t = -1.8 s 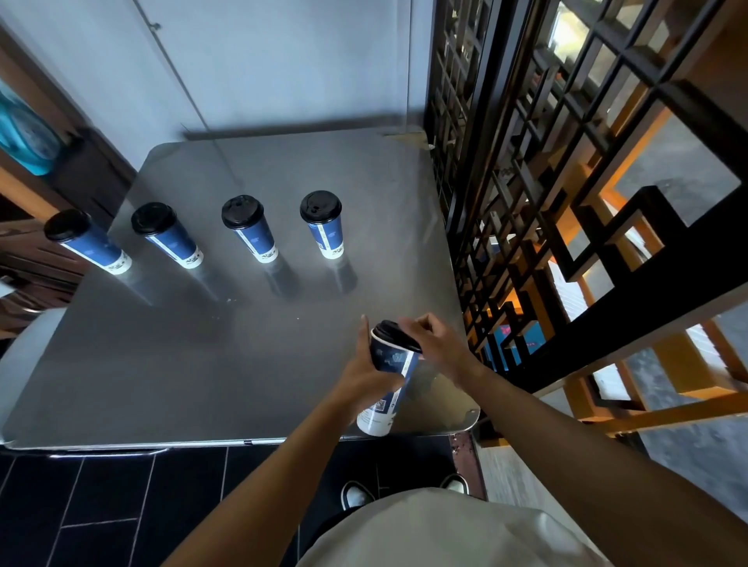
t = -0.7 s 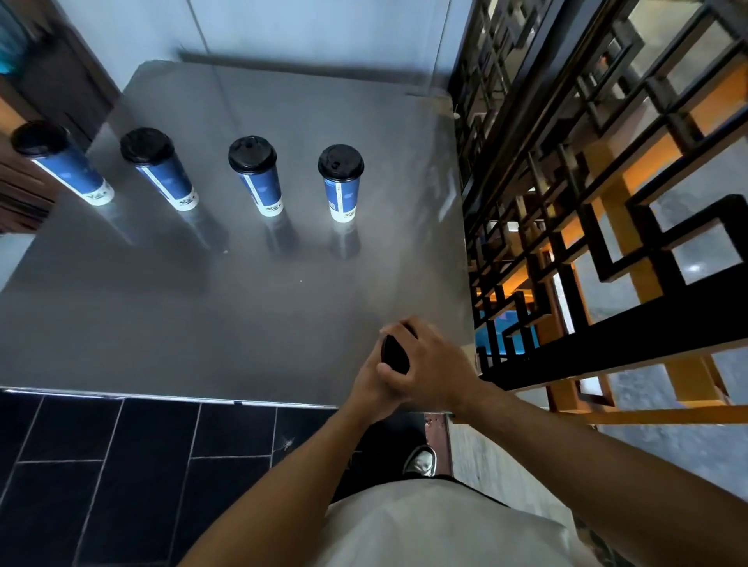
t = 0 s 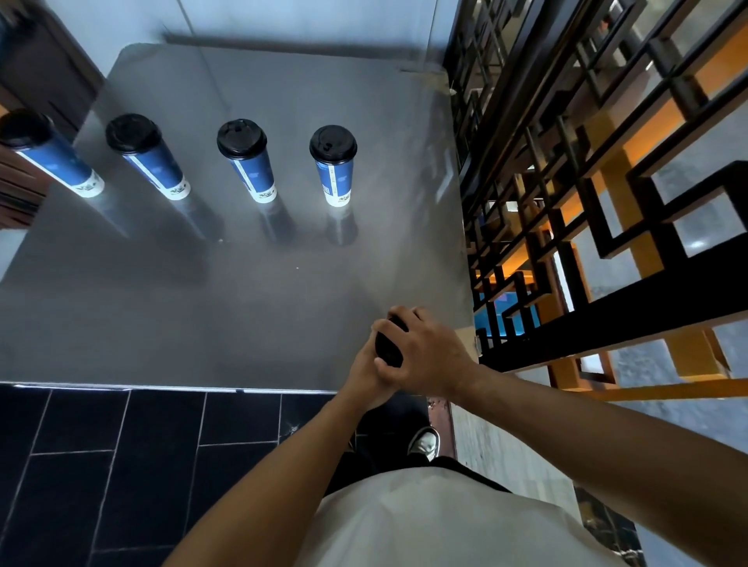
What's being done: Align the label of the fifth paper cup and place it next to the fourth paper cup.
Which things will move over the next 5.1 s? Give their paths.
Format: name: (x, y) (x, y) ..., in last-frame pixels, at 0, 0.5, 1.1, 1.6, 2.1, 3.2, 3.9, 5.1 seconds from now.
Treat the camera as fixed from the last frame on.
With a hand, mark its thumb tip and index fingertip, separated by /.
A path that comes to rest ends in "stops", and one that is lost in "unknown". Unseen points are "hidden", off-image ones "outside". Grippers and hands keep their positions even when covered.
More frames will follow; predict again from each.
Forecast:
blue and white paper cup with black lid: (393, 347) (391, 345) (398, 342) (401, 314) (406, 322) (400, 317) (399, 306) (405, 314)
right hand: (377, 359)/(381, 326) (374, 333)/(381, 321) (387, 303)/(388, 293) (427, 283)/(414, 269) (417, 292)/(390, 304) (413, 283)/(404, 292) (414, 278)/(395, 291) (415, 273)/(399, 287)

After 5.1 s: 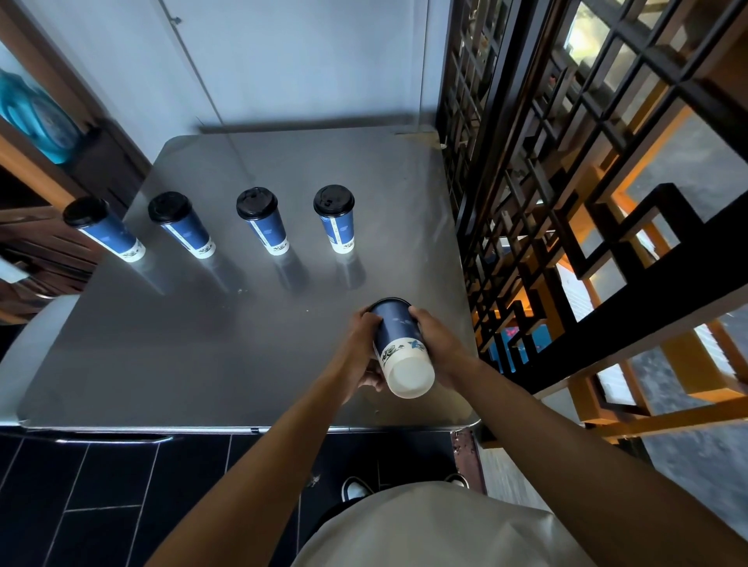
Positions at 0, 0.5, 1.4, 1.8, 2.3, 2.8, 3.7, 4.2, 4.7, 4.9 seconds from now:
blue and white paper cup with black lid: (401, 345) (398, 338) (397, 335) (388, 328) (393, 329) (390, 336) (394, 340) (390, 325) (394, 344) (394, 336)
left hand: (388, 313)/(388, 320) (388, 311)/(391, 331) (366, 320)/(382, 353) (372, 304)/(398, 336) (375, 305)/(405, 333) (376, 308)/(398, 338) (386, 302)/(401, 330) (366, 307)/(398, 330) (381, 312)/(405, 334) (375, 312)/(401, 330)

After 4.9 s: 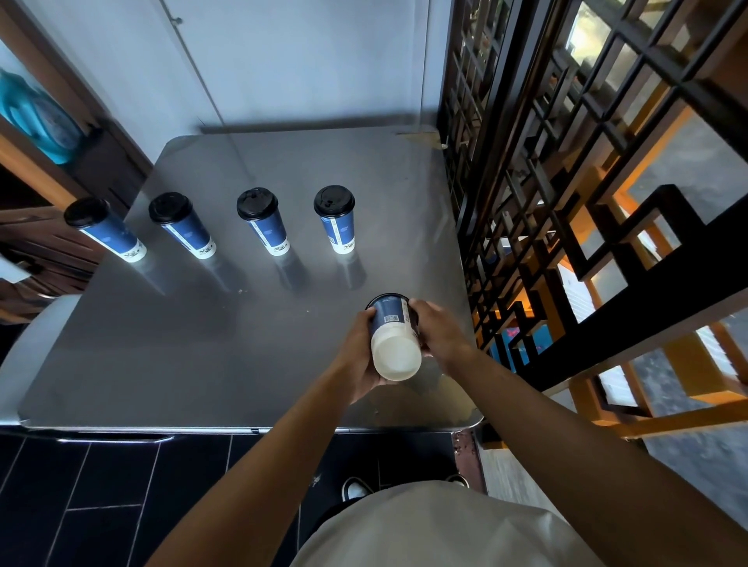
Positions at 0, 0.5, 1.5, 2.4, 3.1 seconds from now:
blue and white paper cup with black lid: (394, 337) (398, 336) (395, 330) (397, 274) (427, 218)
left hand: (375, 313)/(401, 331) (372, 316)/(399, 338) (383, 298)/(383, 316) (380, 300)/(383, 274) (419, 235)/(414, 216)
right hand: (410, 302)/(401, 316) (407, 303)/(402, 315) (405, 294)/(398, 309) (396, 305)/(408, 275) (425, 237)/(435, 213)

